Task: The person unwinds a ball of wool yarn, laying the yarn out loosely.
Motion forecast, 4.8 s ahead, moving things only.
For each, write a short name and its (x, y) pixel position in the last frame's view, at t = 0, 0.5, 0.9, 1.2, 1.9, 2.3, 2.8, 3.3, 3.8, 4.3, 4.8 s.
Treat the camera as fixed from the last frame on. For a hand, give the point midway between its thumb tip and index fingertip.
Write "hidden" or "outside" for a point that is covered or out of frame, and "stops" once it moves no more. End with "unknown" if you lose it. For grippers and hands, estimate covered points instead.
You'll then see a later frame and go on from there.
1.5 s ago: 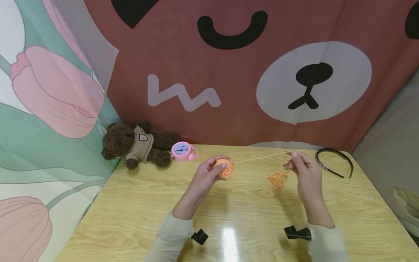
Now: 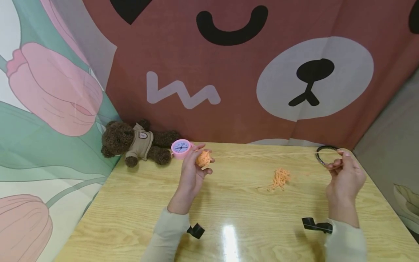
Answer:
orange ball of wool yarn: (204, 159) (202, 158) (209, 160) (219, 166) (222, 167) (218, 166) (208, 162) (212, 164) (225, 173) (224, 171) (223, 166)
left hand: (205, 148) (203, 147) (210, 150) (222, 156) (225, 157) (220, 155) (209, 151) (215, 154) (231, 163) (232, 164) (226, 159)
right hand: (343, 151) (367, 159) (329, 152) (270, 155) (237, 182) (275, 159) (333, 153) (313, 154) (244, 168) (259, 165) (278, 155)

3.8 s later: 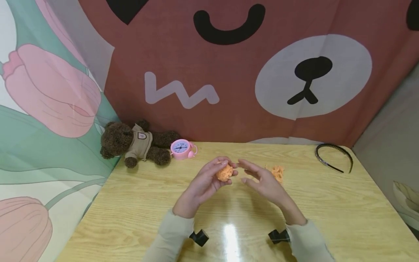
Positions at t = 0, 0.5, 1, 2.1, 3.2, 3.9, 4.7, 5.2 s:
orange ball of wool yarn: (225, 172) (223, 170) (223, 166) (203, 155) (221, 164) (218, 163) (214, 161) (223, 167)
left hand: (230, 162) (231, 163) (225, 158) (207, 150) (228, 157) (226, 157) (222, 155) (232, 161)
right hand: (244, 168) (258, 164) (277, 154) (329, 154) (232, 178) (262, 160) (304, 151) (255, 161)

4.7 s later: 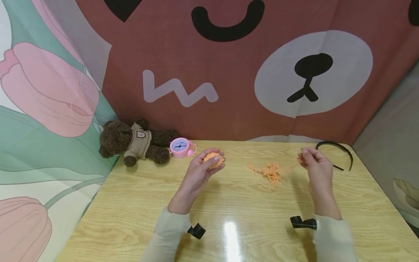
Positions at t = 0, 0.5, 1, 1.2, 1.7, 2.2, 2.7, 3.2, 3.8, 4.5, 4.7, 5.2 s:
orange ball of wool yarn: (213, 160) (222, 166) (225, 169) (224, 168) (221, 165) (217, 162) (215, 160) (220, 164) (226, 169) (222, 165) (223, 166) (216, 159)
left hand: (221, 154) (231, 160) (235, 164) (234, 164) (229, 161) (225, 157) (223, 155) (227, 158) (234, 164) (229, 159) (229, 160) (220, 153)
right hand: (304, 149) (255, 160) (240, 171) (247, 167) (278, 151) (312, 146) (322, 151) (289, 151) (240, 171) (285, 149) (297, 146) (321, 145)

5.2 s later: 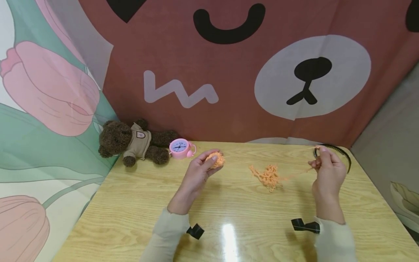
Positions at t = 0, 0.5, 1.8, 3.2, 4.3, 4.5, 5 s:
orange ball of wool yarn: (215, 160) (217, 161) (228, 169) (227, 172) (207, 154) (211, 156) (220, 162)
left hand: (220, 154) (221, 154) (235, 166) (235, 166) (209, 148) (214, 150) (224, 157)
right hand: (320, 147) (295, 152) (244, 171) (309, 148) (336, 155) (316, 154) (267, 163)

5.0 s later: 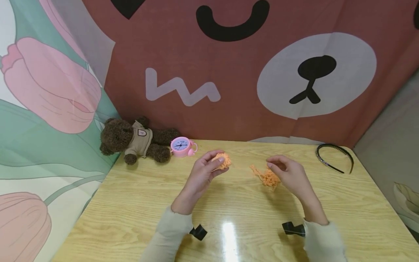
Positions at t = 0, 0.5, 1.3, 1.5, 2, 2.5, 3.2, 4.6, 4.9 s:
orange ball of wool yarn: (222, 161) (229, 167) (218, 158) (218, 159) (221, 162) (230, 168) (229, 167) (218, 158) (221, 160)
left hand: (226, 156) (236, 163) (225, 155) (224, 155) (228, 158) (237, 164) (236, 163) (222, 153) (225, 155)
right hand: (269, 162) (242, 174) (316, 150) (309, 153) (284, 159) (245, 169) (255, 164) (326, 152) (305, 152)

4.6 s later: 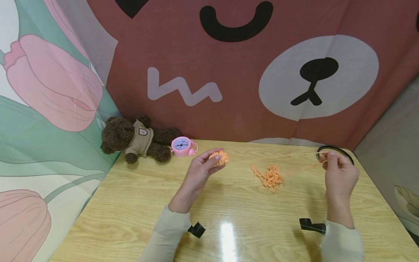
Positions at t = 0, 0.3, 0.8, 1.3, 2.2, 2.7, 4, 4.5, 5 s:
orange ball of wool yarn: (219, 158) (223, 160) (228, 165) (229, 166) (221, 159) (223, 160) (226, 163) (224, 161) (217, 155)
left hand: (223, 154) (226, 155) (232, 160) (234, 162) (224, 154) (227, 156) (233, 161) (229, 158) (221, 152)
right hand: (328, 153) (307, 154) (248, 169) (245, 173) (315, 154) (286, 161) (260, 165) (307, 149) (332, 152)

